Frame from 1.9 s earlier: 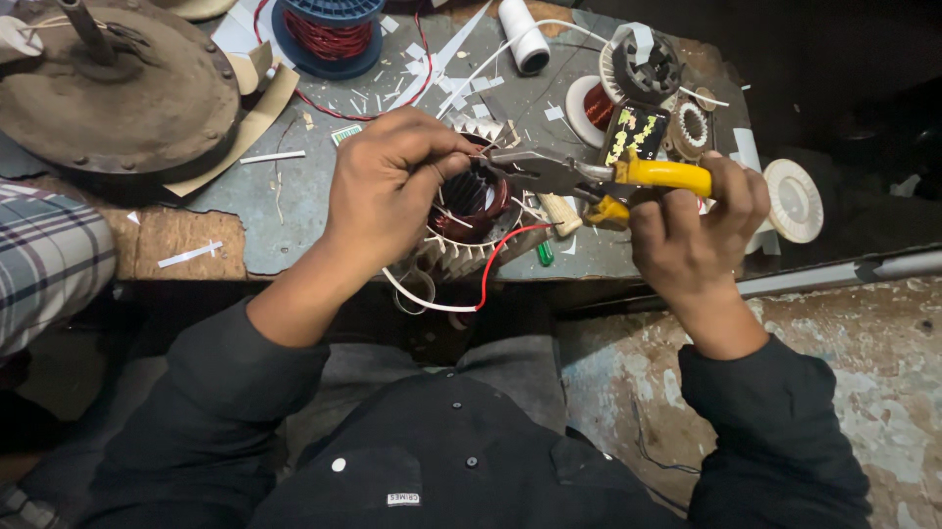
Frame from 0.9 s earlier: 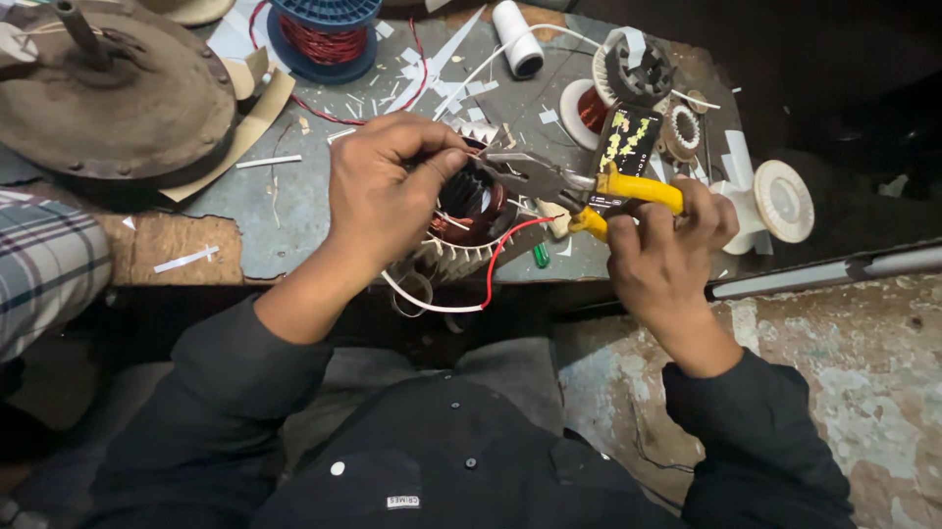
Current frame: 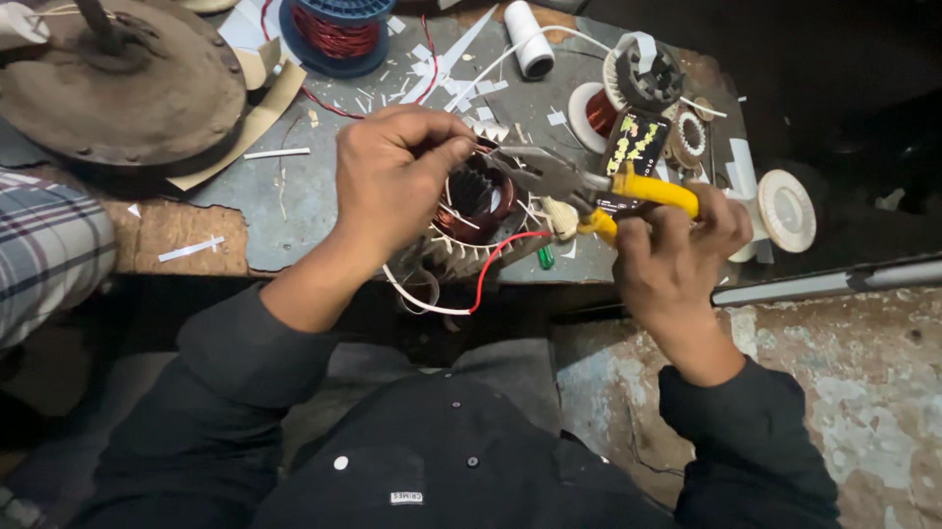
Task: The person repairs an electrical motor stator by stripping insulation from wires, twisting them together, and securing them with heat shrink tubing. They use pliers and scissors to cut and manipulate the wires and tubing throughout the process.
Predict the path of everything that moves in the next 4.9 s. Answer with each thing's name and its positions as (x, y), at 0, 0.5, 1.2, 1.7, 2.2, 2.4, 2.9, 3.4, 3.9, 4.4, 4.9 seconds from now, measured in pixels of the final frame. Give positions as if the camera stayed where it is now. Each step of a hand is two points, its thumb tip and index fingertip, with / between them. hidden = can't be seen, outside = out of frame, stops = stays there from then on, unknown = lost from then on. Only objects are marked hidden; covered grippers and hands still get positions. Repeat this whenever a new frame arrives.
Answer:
yellow-handled pliers: (592, 188) (560, 228) (578, 190) (584, 190) (586, 188) (570, 221) (596, 194) (581, 201) (591, 198) (582, 198) (557, 216)
left hand: (462, 145)/(465, 134) (456, 146)/(469, 137) (465, 154)/(469, 146) (464, 156)/(468, 146) (464, 156)/(470, 149) (458, 158)/(476, 153) (466, 159)/(470, 148) (463, 162)/(470, 155) (456, 165)/(462, 156) (459, 162)/(461, 152) (457, 158)/(458, 148)
right hand: (632, 227)/(629, 229) (616, 265)/(596, 229) (629, 233)/(621, 219) (635, 219)/(628, 219) (639, 229)/(630, 219) (629, 291)/(610, 263) (649, 229)/(631, 222) (639, 257)/(631, 235) (639, 235)/(619, 230) (636, 239)/(624, 236) (623, 271)/(606, 238)

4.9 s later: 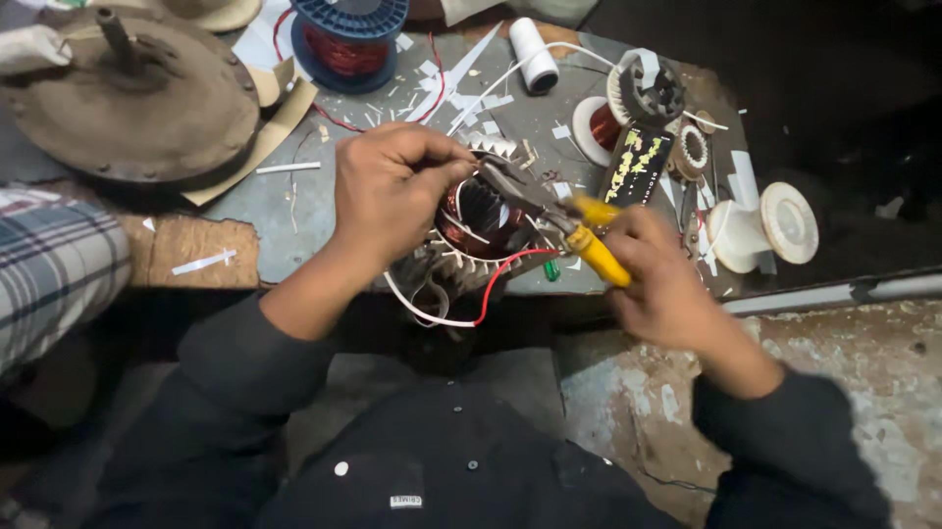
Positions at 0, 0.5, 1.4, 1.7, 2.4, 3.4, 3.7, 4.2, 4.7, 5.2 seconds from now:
yellow-handled pliers: (562, 220) (582, 200) (581, 199) (569, 236) (512, 198) (511, 188) (660, 226) (617, 176) (727, 207) (694, 211)
red lead wire: (486, 297) (492, 296) (495, 297) (479, 299) (529, 326) (523, 320) (547, 317) (543, 317) (548, 321) (534, 324)
white insulating sleeve: (397, 292) (400, 289) (403, 291) (396, 298) (439, 322) (432, 317) (448, 287) (432, 281) (429, 295) (412, 316)
white insulating sleeve: (447, 322) (451, 321) (458, 324) (442, 325) (497, 348) (491, 345) (515, 340) (503, 351) (508, 357) (491, 357)
left hand: (464, 162)/(465, 153) (467, 160)/(466, 151) (465, 162)/(465, 152) (462, 163)/(462, 155) (457, 160)/(457, 163) (465, 176)/(465, 170) (450, 177)/(458, 166) (449, 163)/(447, 155) (427, 169)/(439, 161) (399, 289)/(405, 251)
right hand: (628, 275)/(612, 243) (629, 243)/(623, 233) (634, 238)/(626, 231) (625, 297)/(593, 258) (561, 306)/(555, 264) (559, 297)/(555, 255) (700, 334)/(671, 269) (620, 228)/(629, 218) (707, 261)/(725, 251) (675, 244)/(706, 231)

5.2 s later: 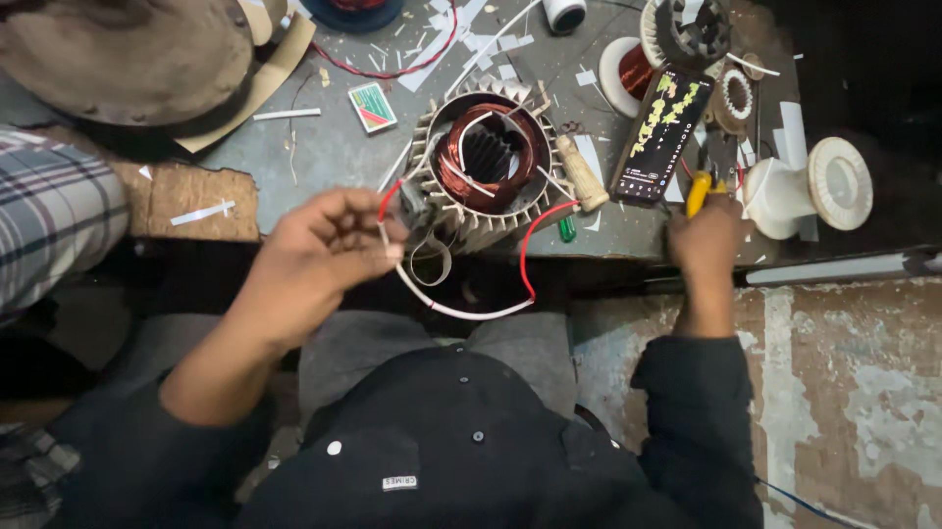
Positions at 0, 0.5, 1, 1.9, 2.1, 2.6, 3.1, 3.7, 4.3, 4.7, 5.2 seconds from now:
yellow-handled pliers: (702, 176) (682, 187) stops
red lead wire: (527, 282) (547, 269) (580, 245) (599, 181) (598, 186) (591, 183) (590, 178) (606, 183) (633, 174) (541, 295) (584, 247)
white insulating sleeve: (402, 272) (411, 263) (451, 226) (481, 208) (494, 223) (471, 205) (479, 214) (482, 203) (498, 202) (481, 231) (444, 244)
white insulating sleeve: (483, 314) (532, 306) (593, 295) hidden hidden hidden hidden (610, 209) (644, 201) (664, 237) (581, 328)
left hand: (388, 244)/(395, 205) (412, 256)/(418, 253) (453, 218)/(441, 215) (430, 184)/(428, 173) (425, 184)/(432, 174) (418, 186)/(427, 167) (415, 189)/(437, 173) (426, 187)/(442, 165) (434, 188)/(436, 171) (484, 267)/(498, 249) (526, 368)/(543, 338)
right hand: (681, 211)/(713, 196) (447, 344)/(459, 320) (458, 290)/(469, 227) (520, 219)/(533, 225) (521, 236)/(537, 224) (515, 228)/(524, 213) (517, 236)/(528, 226) (519, 228)/(532, 218) (546, 225)/(555, 217) (548, 298)/(558, 290) (606, 291)/(588, 289)

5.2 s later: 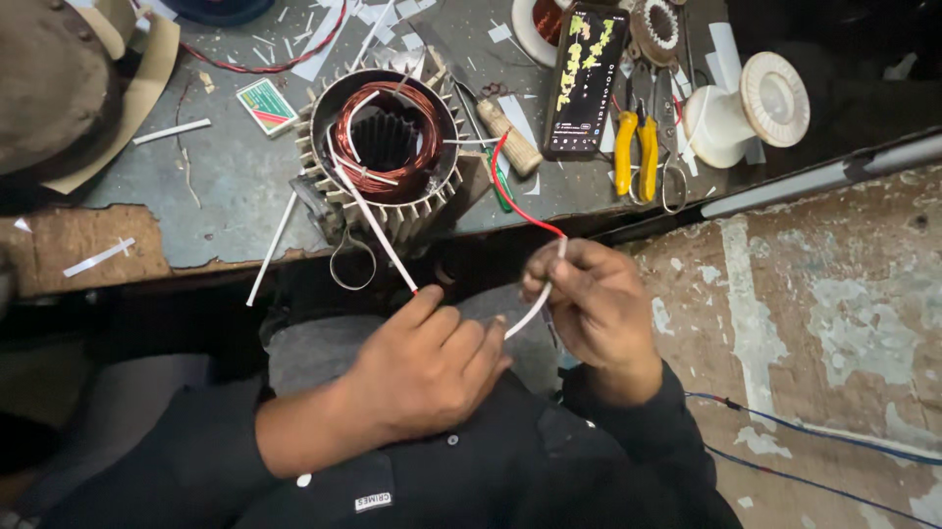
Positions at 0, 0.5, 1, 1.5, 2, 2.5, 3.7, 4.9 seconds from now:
red lead wire: (530, 217) (498, 307) (516, 306) (544, 281) (559, 271) (529, 285) (496, 283) (447, 309)
white insulating sleeve: (380, 235) (399, 228) (406, 208) stops
white insulating sleeve: (539, 301) (544, 199) (534, 136) (539, 140) (552, 124) (532, 118) (524, 114) (485, 142)
left hand: (484, 352)/(498, 319) (450, 370)/(456, 333) (506, 147)/(504, 129) (505, 153)/(500, 138) (488, 113)/(489, 97) (475, 122)/(476, 95) (472, 85)/(481, 45) (443, 66)/(441, 74)
right hand: (559, 260)/(542, 260) (549, 150)/(528, 162) (554, 157)/(563, 137) (561, 144)/(568, 142) (576, 144)/(587, 126) (551, 137)/(558, 128) (536, 144)/(552, 130) (484, 180)/(495, 157)

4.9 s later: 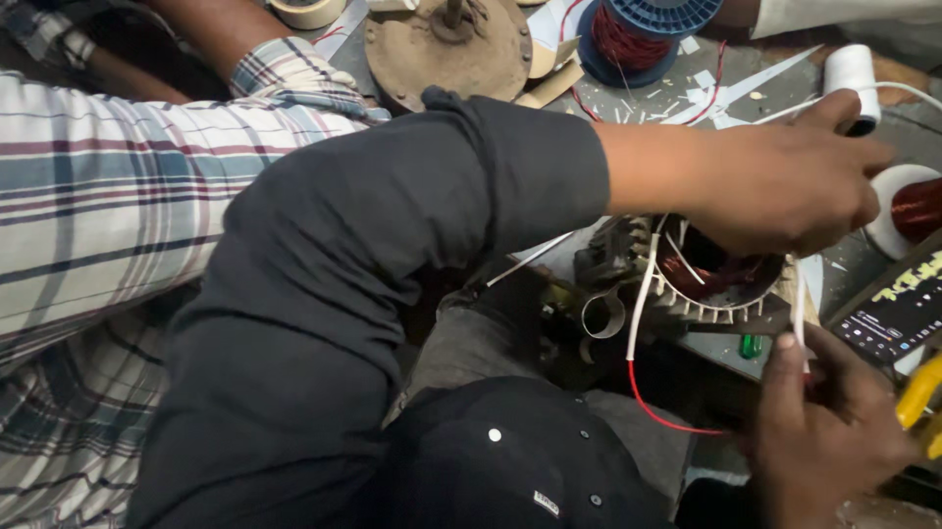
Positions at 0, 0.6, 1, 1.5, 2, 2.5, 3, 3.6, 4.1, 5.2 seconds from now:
red lead wire: (670, 423) (739, 438) (748, 498) (819, 515) (839, 470) (804, 455) (782, 425) (780, 414) (766, 362) (708, 330)
white insulating sleeve: (642, 297) (642, 297) (593, 302) (600, 285) (609, 265) (618, 244) (619, 237) (627, 238) hidden hidden
white insulating sleeve: (799, 306) (775, 315) (809, 330) (785, 301) (760, 271) (726, 274) (731, 272) (735, 272) hidden hidden
left hand: (806, 228)/(798, 233) (683, 409)/(687, 367) (652, 478)/(686, 451) (741, 443)/(733, 409) (730, 411)/(738, 381) (770, 445)/(782, 418) (729, 410)/(741, 403) (730, 404)/(716, 384) (727, 342)/(714, 318) (690, 288)/(714, 303)
right hand: (786, 338)/(809, 325) (787, 390)/(806, 365) (799, 458)/(792, 415) (824, 520)/(840, 469) (766, 461)/(820, 460) (790, 447)/(861, 446) (768, 430)/(810, 420) (754, 427)/(792, 418) (759, 383)/(774, 378) (714, 344)/(693, 341)

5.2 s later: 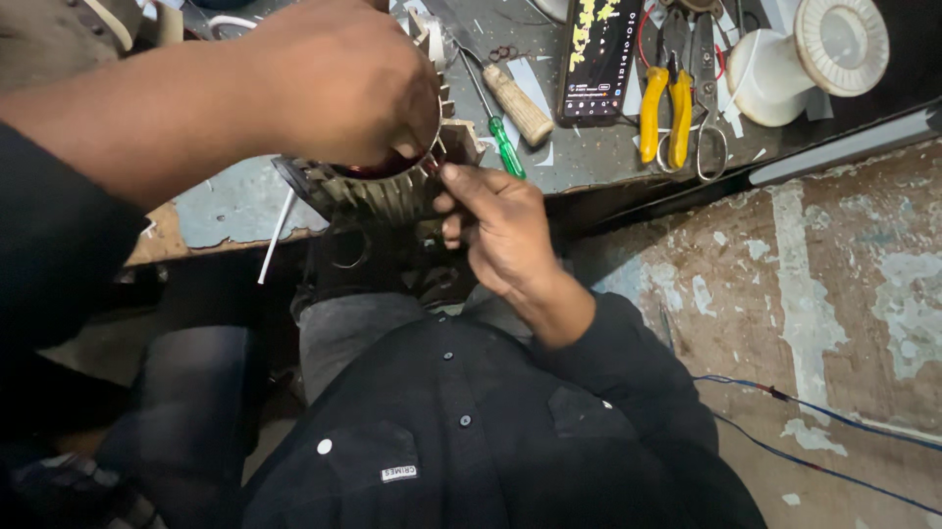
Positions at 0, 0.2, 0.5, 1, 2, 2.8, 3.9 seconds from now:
red lead wire: (436, 168) (434, 165) (448, 180) (482, 201) (492, 201) (435, 186) (435, 186)
white insulating sleeve: hidden hidden hidden (405, 153) (398, 165) (382, 178) (410, 151)
left hand: (381, 142)/(416, 140) (394, 142)/(402, 138) (374, 131)/(357, 114) (385, 118)/(368, 102) (339, 196)/(364, 158) (366, 213)/(339, 170) (418, 98)/(420, 60)
right hand: (455, 174)/(443, 182) (450, 171)/(448, 183) (474, 189)/(481, 209) (516, 226)/(515, 228) (513, 217)/(527, 191) (408, 111)/(407, 90) (424, 82)/(425, 83)

